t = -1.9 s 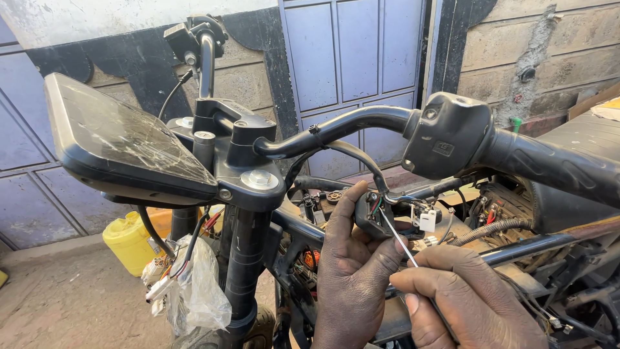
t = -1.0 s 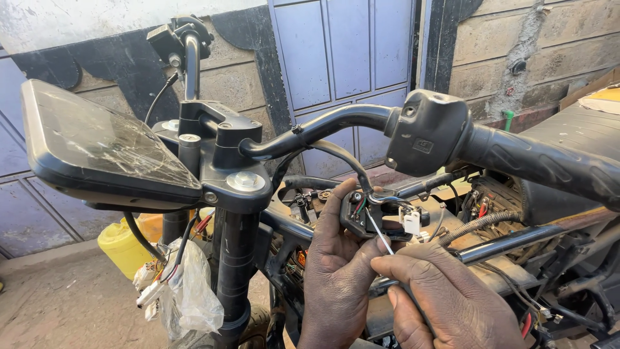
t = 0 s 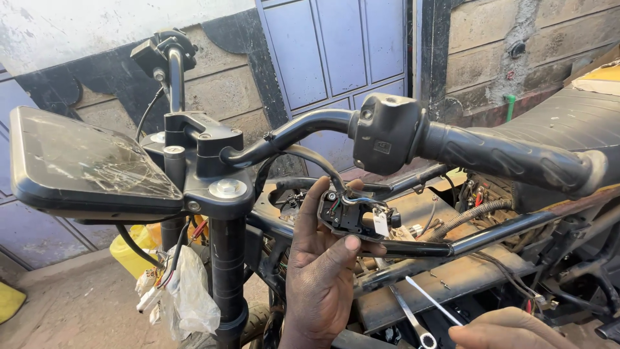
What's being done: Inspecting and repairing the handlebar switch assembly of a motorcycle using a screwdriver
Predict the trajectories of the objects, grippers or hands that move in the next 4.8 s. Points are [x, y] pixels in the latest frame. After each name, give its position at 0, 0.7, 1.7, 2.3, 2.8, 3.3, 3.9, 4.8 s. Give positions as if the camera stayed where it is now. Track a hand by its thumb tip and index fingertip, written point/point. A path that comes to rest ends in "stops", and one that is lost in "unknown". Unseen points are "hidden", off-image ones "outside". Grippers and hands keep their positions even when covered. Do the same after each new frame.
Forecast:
black handlebar switch housing: [351, 216] [357, 216] [357, 217] [356, 222] [353, 223] [353, 220] [342, 220] [338, 222]
black-handled screwdriver: [459, 325] [529, 301] [500, 324] [490, 321] [494, 318] [497, 315] [478, 288] [428, 220]
left hand: [355, 239]/[326, 179] [364, 241]/[333, 185] [364, 237]/[352, 202] [359, 247]/[352, 207] [358, 253]/[343, 205] [360, 247]/[340, 194] [351, 249]/[333, 193] [349, 252]/[331, 197]
right hand: outside/[458, 327] [541, 325]/[520, 282] [483, 324]/[476, 321] [482, 327]/[475, 320] [483, 326]/[475, 318] [492, 322]/[477, 309] [407, 246]/[393, 190] [402, 229]/[381, 203]

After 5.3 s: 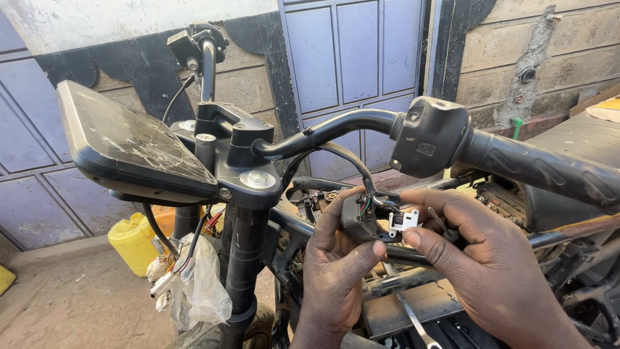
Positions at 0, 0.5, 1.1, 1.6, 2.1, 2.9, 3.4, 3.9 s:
black-handled screwdriver: [447, 231] [433, 236] [435, 239] [446, 234] [441, 242] [438, 239] [409, 251] [422, 237]
right hand: [409, 236]/[401, 209] [413, 238]/[394, 212] [406, 234]/[397, 203] [409, 238]/[405, 203] [405, 233]/[400, 205] [418, 235]/[412, 203] [413, 230]/[401, 203] [408, 235]/[394, 206]

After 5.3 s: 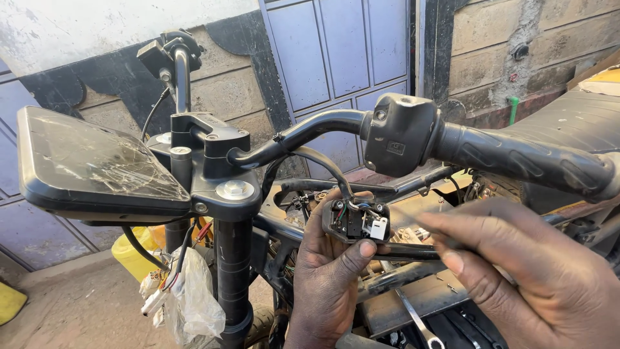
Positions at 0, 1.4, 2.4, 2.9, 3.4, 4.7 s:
black-handled screwdriver: [453, 243] [438, 243] [414, 233] [426, 224] [414, 235] [429, 211]
right hand: [454, 259]/[424, 225] [400, 229]/[391, 216] [384, 216]/[380, 220] [383, 218]/[382, 226] [381, 220]/[375, 221] [389, 222]/[380, 206]

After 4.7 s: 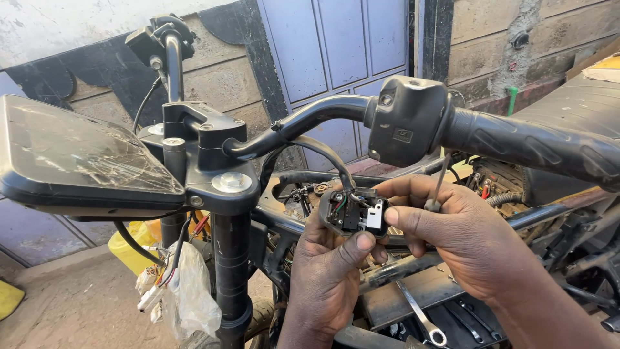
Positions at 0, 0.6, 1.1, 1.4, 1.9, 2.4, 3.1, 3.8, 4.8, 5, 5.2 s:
black handlebar switch housing: [353, 212] [354, 219] [350, 217] [350, 222] [352, 224] [341, 221] [338, 221] [331, 226] [358, 224] stops
black-handled screwdriver: [433, 203] [420, 218] [408, 203] [429, 229] [430, 216] [426, 218] [416, 224] [411, 228] [428, 229] [421, 224] [419, 222]
small white switch insert: [373, 217] [374, 223] [370, 220] [368, 225] [370, 230] [366, 229] [358, 229] [348, 234] [376, 234] [377, 225] [376, 224]
left hand: [372, 239]/[352, 193] [375, 251]/[356, 195] [372, 250]/[353, 196] [365, 251]/[353, 197] [358, 253]/[360, 202] [361, 235]/[350, 211] [368, 237]/[343, 202] [361, 235]/[333, 203] [370, 251]/[366, 193] [367, 247]/[360, 193] [372, 245]/[361, 197]
right hand: [392, 213]/[382, 198] [383, 221]/[363, 209] [374, 227]/[365, 207] [382, 238]/[360, 206] [388, 233]/[376, 214] [374, 224]/[364, 218] [368, 224]/[354, 205] [364, 223]/[350, 207] [398, 229]/[379, 196] [389, 229]/[366, 193] [386, 224]/[363, 188]

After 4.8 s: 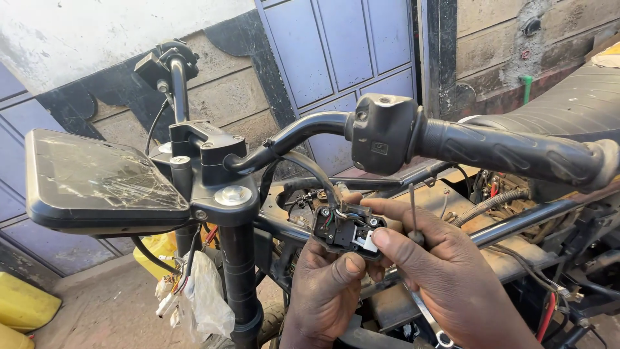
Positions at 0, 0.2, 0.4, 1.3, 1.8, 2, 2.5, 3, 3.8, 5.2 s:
black handlebar switch housing: [348, 231] [346, 226] [347, 226] [342, 229] [337, 231] [346, 228] [356, 227] [360, 238] [368, 224] [372, 224]
black-handled screwdriver: [416, 234] [408, 228] [407, 226] [400, 220] [458, 273] [464, 288] [463, 283] [461, 277] [444, 247] [441, 267]
small white switch insert: [366, 239] [366, 231] [366, 230] [360, 231] [358, 240] [370, 236] [379, 232] [348, 256] [366, 240] [360, 239]
left hand: [354, 258]/[356, 200] [354, 254]/[350, 200] [360, 251]/[351, 204] [363, 250]/[347, 202] [361, 243]/[355, 234] [374, 239]/[362, 230] [374, 239]/[368, 221] [341, 228]/[358, 198] [385, 257]/[360, 231] [367, 267]/[361, 245]
right hand: [386, 234]/[369, 203] [376, 235]/[356, 200] [375, 230]/[353, 196] [370, 234]/[360, 206] [411, 269]/[400, 259] [423, 282]/[412, 276] [408, 241]/[393, 231] [405, 262]/[395, 243] [399, 243]/[381, 207] [398, 245]/[373, 191]

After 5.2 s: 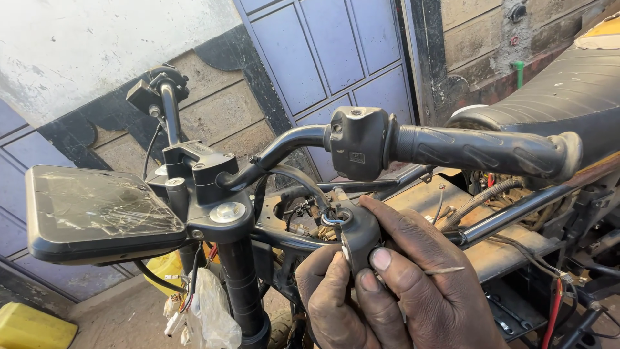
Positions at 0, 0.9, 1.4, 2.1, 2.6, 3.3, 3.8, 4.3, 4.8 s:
black handlebar switch housing: [356, 236] [346, 237] [340, 233] [359, 219] [343, 225] [341, 229] [338, 231] [336, 231] [333, 235]
black-handled screwdriver: [426, 272] [430, 259] [413, 267] [447, 249] [410, 224] [405, 222] [404, 222] [406, 221] [393, 233]
small white switch insert: [345, 252] hidden hidden [377, 223] [365, 223] [362, 225] [360, 228] [359, 227] [355, 233]
left hand: [352, 279]/[347, 257] [333, 280]/[329, 259] [314, 272]/[313, 256] [383, 250]/[372, 227] [370, 262]/[303, 211] [352, 251]/[320, 209] [351, 252]/[318, 209] [350, 253]/[315, 213] [319, 247]/[318, 218]
right hand: [384, 254]/[358, 203] [377, 247]/[357, 201] [362, 263]/[358, 206] [406, 239]/[389, 200] [377, 226]/[357, 214] [366, 235]/[353, 210] [365, 235]/[354, 213] [363, 238]/[353, 207] [365, 240]/[353, 226]

